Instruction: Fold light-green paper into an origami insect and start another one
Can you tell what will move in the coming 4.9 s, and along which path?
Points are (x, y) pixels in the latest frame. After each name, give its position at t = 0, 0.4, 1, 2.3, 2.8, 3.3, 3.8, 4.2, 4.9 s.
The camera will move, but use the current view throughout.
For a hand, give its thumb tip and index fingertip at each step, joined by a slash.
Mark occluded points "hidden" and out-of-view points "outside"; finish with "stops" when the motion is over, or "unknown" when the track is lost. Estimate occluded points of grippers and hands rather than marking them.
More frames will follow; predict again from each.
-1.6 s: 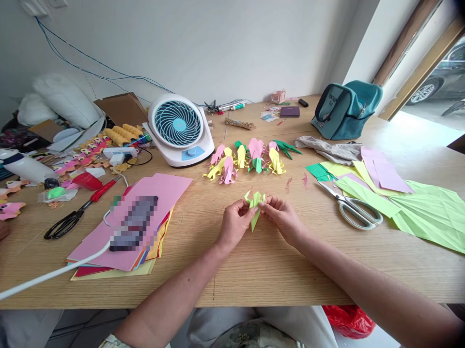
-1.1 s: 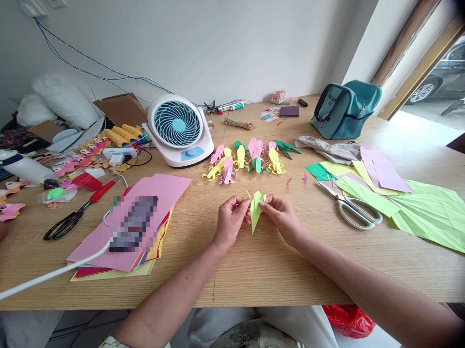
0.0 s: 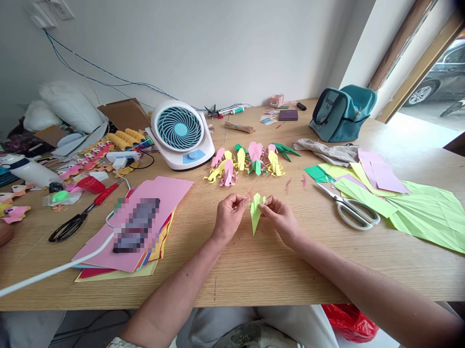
light-green origami insect: (256, 211) (258, 207) (257, 206) (262, 207) (257, 201) (257, 200) (256, 196) (256, 195) (259, 202)
left hand: (251, 199)/(248, 205) (254, 197)/(253, 197) (254, 194)/(252, 196) (256, 198)/(256, 193) (257, 204)/(253, 203) (261, 205)/(256, 207) (259, 204)/(254, 205) (262, 206)/(259, 207) (262, 208)/(263, 210)
right hand: (258, 205)/(263, 209) (262, 201)/(268, 203) (264, 199)/(267, 201) (267, 193)/(270, 202) (268, 191)/(264, 193) (259, 202)/(260, 205) (258, 203)/(262, 199) (258, 202)/(261, 199) (260, 202)/(254, 201)

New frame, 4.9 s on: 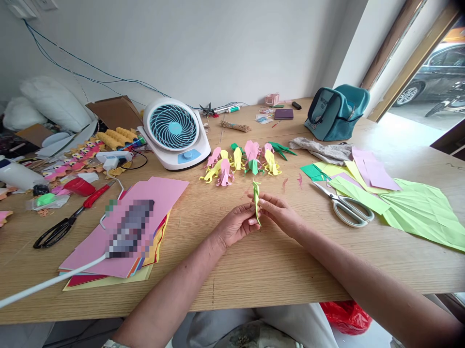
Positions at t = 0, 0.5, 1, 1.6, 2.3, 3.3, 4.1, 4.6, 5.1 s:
light-green origami insect: (256, 201) (256, 196) (250, 201) (239, 194) (245, 200) (259, 216) (260, 214) stops
white-handled scissors: (345, 206) (345, 206) (345, 206) (339, 197) hidden (310, 317) (308, 314) stops
left hand: (260, 208)/(260, 210) (257, 206)/(256, 202) (259, 208)/(251, 206) (249, 200)/(241, 204) (256, 205)/(250, 206) (277, 227)/(265, 225) stops
right hand: (258, 201)/(251, 201) (260, 198)/(262, 203) (256, 205)/(257, 208) (324, 194)/(322, 190) unknown

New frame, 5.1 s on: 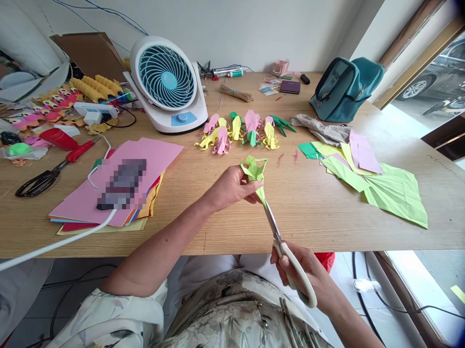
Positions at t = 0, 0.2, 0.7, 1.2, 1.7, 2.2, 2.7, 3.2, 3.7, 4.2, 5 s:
light-green origami insect: (255, 175) (255, 175) (256, 175) (257, 177) (257, 177) (258, 176) (258, 177) (258, 178) (257, 177) (259, 178) (245, 176)
white-handled scissors: (286, 254) (287, 253) (285, 252) (282, 249) (279, 247) (279, 245) (277, 244) (276, 241) (276, 241) (279, 242) (317, 213)
left hand: (268, 186)/(258, 186) (269, 185)/(258, 185) (267, 184)/(258, 186) (266, 188)/(257, 188) (270, 190)/(257, 189) (271, 178)/(261, 187) (270, 179)/(258, 187) (270, 179)/(259, 186) (269, 180)/(258, 187) (269, 181)/(259, 187) (254, 173)/(245, 178)
right hand: (277, 254)/(273, 268) (277, 254)/(275, 268) (275, 254)/(275, 269) (272, 250)/(269, 263) (269, 248)/(268, 262) (269, 246)/(268, 262) (267, 246)/(268, 261) (267, 244)/(271, 263) (266, 243)/(270, 262) (268, 242)/(271, 262) (313, 223)/(319, 225)

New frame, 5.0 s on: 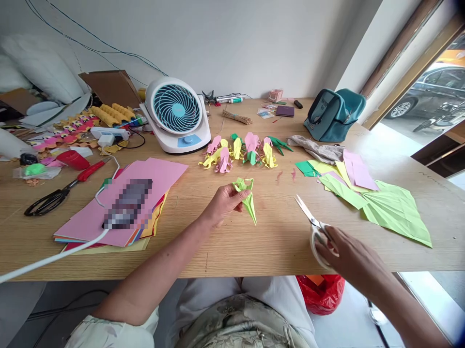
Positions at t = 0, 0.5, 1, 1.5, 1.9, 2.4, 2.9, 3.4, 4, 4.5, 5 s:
white-handled scissors: (318, 232) (320, 212) (327, 216) stops
left hand: (254, 193)/(246, 198) (257, 198)/(253, 202) (257, 203)/(250, 196) (251, 191)/(248, 191) (246, 189)/(247, 191) (248, 188)/(248, 190) (252, 197)/(246, 195) stops
right hand: (315, 243)/(322, 245) (309, 212)/(307, 209) (255, 198)/(260, 203) (257, 196)/(262, 202) (257, 198)/(261, 203) (261, 198)/(262, 203) (256, 197)/(261, 202) (250, 194)/(255, 197) (253, 192)/(253, 192) (255, 203)/(246, 200) (255, 208)/(247, 206)

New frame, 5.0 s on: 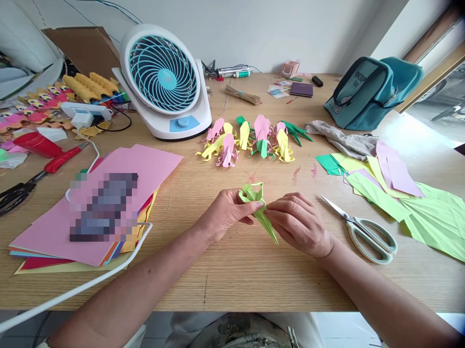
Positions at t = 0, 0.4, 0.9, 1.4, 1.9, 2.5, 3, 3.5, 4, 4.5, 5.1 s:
light-green origami insect: (256, 205) (255, 205) (255, 201) (259, 201) (256, 199) (255, 197) (257, 197) (258, 196) (258, 196) (259, 198) (261, 201)
left hand: (269, 205)/(258, 208) (269, 206)/(254, 209) (263, 203)/(255, 206) (269, 208)/(261, 208) (265, 205)/(261, 205) (263, 203)/(260, 208) (266, 205)/(263, 205) (266, 203)/(263, 200) (269, 203)/(263, 200) (265, 199)/(258, 201) (267, 200)/(257, 203)
right hand: (271, 220)/(262, 219) (271, 218)/(260, 214) (265, 208)/(268, 209) (269, 204)/(275, 208) (268, 203)/(272, 206) (263, 204)/(266, 211) (267, 203)/(269, 210) (266, 202)/(268, 212) (266, 201)/(269, 211) (263, 206)/(266, 213) (262, 209)/(267, 213)

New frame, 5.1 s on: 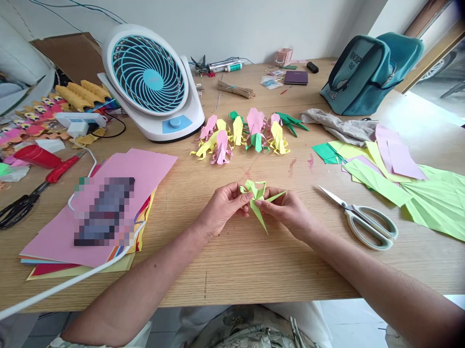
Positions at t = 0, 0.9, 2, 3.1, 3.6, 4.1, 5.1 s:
light-green origami insect: (254, 196) (265, 193) (267, 187) (272, 183) (268, 183) (268, 182) (271, 197)
left hand: (259, 195)/(251, 199) (255, 208)/(264, 207) (257, 195)/(249, 200) (266, 193)/(260, 198) (265, 192)/(260, 193) (265, 194)/(261, 197) (269, 208)/(265, 212)
right hand: (254, 204)/(261, 208) (263, 197)/(271, 205) (262, 197)/(262, 200) (261, 193)/(262, 196) (265, 198)/(270, 200) (268, 198)/(269, 201) (271, 211)/(267, 209)

